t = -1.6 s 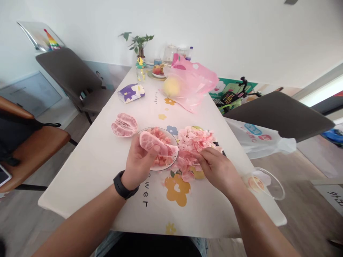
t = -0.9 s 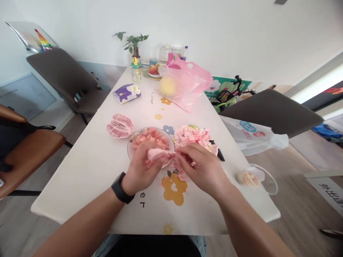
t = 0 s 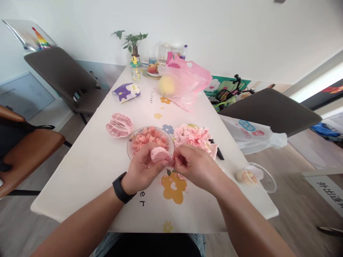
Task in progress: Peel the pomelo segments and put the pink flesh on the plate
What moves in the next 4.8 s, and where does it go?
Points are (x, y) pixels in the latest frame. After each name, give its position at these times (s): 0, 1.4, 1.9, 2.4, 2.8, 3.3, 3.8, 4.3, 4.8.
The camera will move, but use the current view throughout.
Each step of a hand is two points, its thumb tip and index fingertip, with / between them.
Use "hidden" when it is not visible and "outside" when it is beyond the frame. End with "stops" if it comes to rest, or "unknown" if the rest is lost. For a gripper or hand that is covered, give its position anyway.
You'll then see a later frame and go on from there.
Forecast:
pink pomelo segment: (161, 156) (154, 144) (158, 145) (167, 163) (157, 150) (160, 154) (158, 154) (162, 149) (158, 147)
right hand: (177, 159)/(180, 165) (182, 140)/(181, 146) (178, 139)/(184, 148) (184, 156)/(188, 163) (190, 143)/(186, 148) (192, 151)/(187, 148) (173, 154)/(173, 157) (175, 150)/(172, 156) (170, 151)/(164, 151)

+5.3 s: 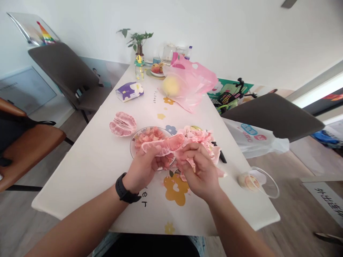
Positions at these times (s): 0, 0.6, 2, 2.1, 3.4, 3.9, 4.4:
pink pomelo segment: (163, 146) (166, 156) (164, 175) (163, 174) (170, 156) (168, 161) (165, 162)
left hand: (163, 144)/(170, 150) (167, 157)/(177, 158) (171, 161)/(173, 171) (170, 161)/(172, 171) (176, 162)/(167, 166) (174, 164)/(171, 163) (168, 165)/(166, 169)
right hand: (184, 158)/(181, 157) (181, 152)/(183, 160) (178, 164)/(186, 172) (181, 157)/(187, 166) (195, 152)/(189, 149) (175, 158)/(178, 165) (170, 161)/(173, 168)

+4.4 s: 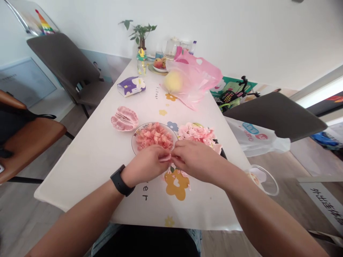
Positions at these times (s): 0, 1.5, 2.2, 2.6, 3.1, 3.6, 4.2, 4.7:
pink pomelo segment: (167, 157) (174, 152) (176, 153) (179, 150) (175, 146) (179, 149) (189, 171) (189, 169)
left hand: (170, 161)/(168, 165) (167, 155)/(173, 147) (168, 155)/(174, 154) (169, 156)/(176, 156) (167, 150)/(170, 151) (169, 153)/(175, 154) (179, 173)/(186, 175) (181, 173)/(185, 173)
right hand: (172, 156)/(175, 164) (176, 143)/(181, 151) (180, 148)/(180, 156) (182, 144)/(184, 149) (180, 138)/(190, 147) (195, 141)/(193, 143) (191, 165)/(191, 171) (200, 156)/(192, 162)

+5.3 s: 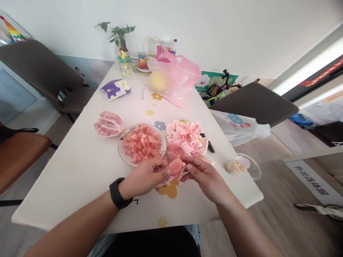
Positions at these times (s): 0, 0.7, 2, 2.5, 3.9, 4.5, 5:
pink pomelo segment: (171, 171) (162, 149) (141, 131) (141, 132) (146, 139) (132, 138) (132, 146)
left hand: (175, 170)/(170, 177) (153, 156)/(158, 153) (132, 138)/(134, 131) (138, 143)/(142, 140) (145, 147)/(146, 139) (123, 131)/(129, 135) unknown
right hand: (186, 162)/(179, 158) (175, 143)/(166, 141) (152, 134)/(146, 140) (146, 127)/(150, 131) (153, 131)/(156, 138) (142, 138)/(143, 145) (141, 161)/(140, 167)

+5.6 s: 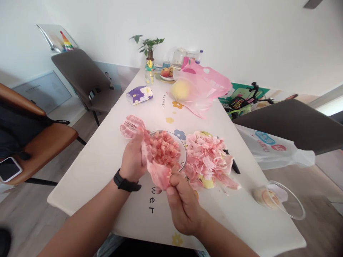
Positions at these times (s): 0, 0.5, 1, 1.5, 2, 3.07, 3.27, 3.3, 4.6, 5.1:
pink pomelo segment: (146, 146) (142, 145) (153, 148) (170, 152) (171, 151) (168, 147) (166, 147) (166, 147) (155, 156) (152, 152)
thin pink pomelo membrane: (160, 175) (193, 163) (210, 158) hidden hidden hidden hidden hidden hidden hidden
left hand: (142, 126)/(149, 140) (140, 125)/(144, 133) (154, 136)/(154, 143) (175, 157)/(179, 149) (177, 155)/(177, 158) (173, 151)/(174, 149) (172, 149)/(172, 152) (172, 148)/(172, 152) (159, 141)/(165, 142) (155, 138)/(159, 138)
right hand: (170, 186)/(165, 193) (201, 168)/(198, 170) (217, 159)/(211, 153) (183, 157)/(179, 141) (177, 151)/(171, 151) (172, 148)/(165, 149) (170, 146)/(164, 145) (169, 145)/(164, 144) (177, 129)/(177, 142) (169, 136)/(167, 138)

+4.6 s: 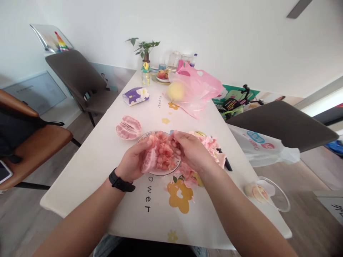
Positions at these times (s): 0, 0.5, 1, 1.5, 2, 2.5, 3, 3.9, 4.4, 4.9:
pink pomelo segment: (150, 154) (147, 151) (159, 149) (160, 148) (151, 156) (154, 154) (158, 146) (155, 152) (149, 156) (153, 153)
left hand: (154, 140)/(160, 142) (150, 137)/(154, 137) (168, 152)/(164, 157) (168, 151)/(165, 154) (156, 143)/(158, 145) (159, 146)/(160, 146) (165, 148)/(160, 149) (162, 146)/(157, 147) (155, 141)/(155, 142) (159, 144)/(158, 140)
right hand: (171, 129)/(171, 141) (164, 135)/(162, 138) (164, 144)/(163, 153) (165, 144)/(167, 152) (168, 139)/(160, 136) (168, 136)/(167, 142) (162, 147)/(158, 148) (159, 144)/(164, 147) (170, 128)/(171, 131) (160, 137)/(155, 135)

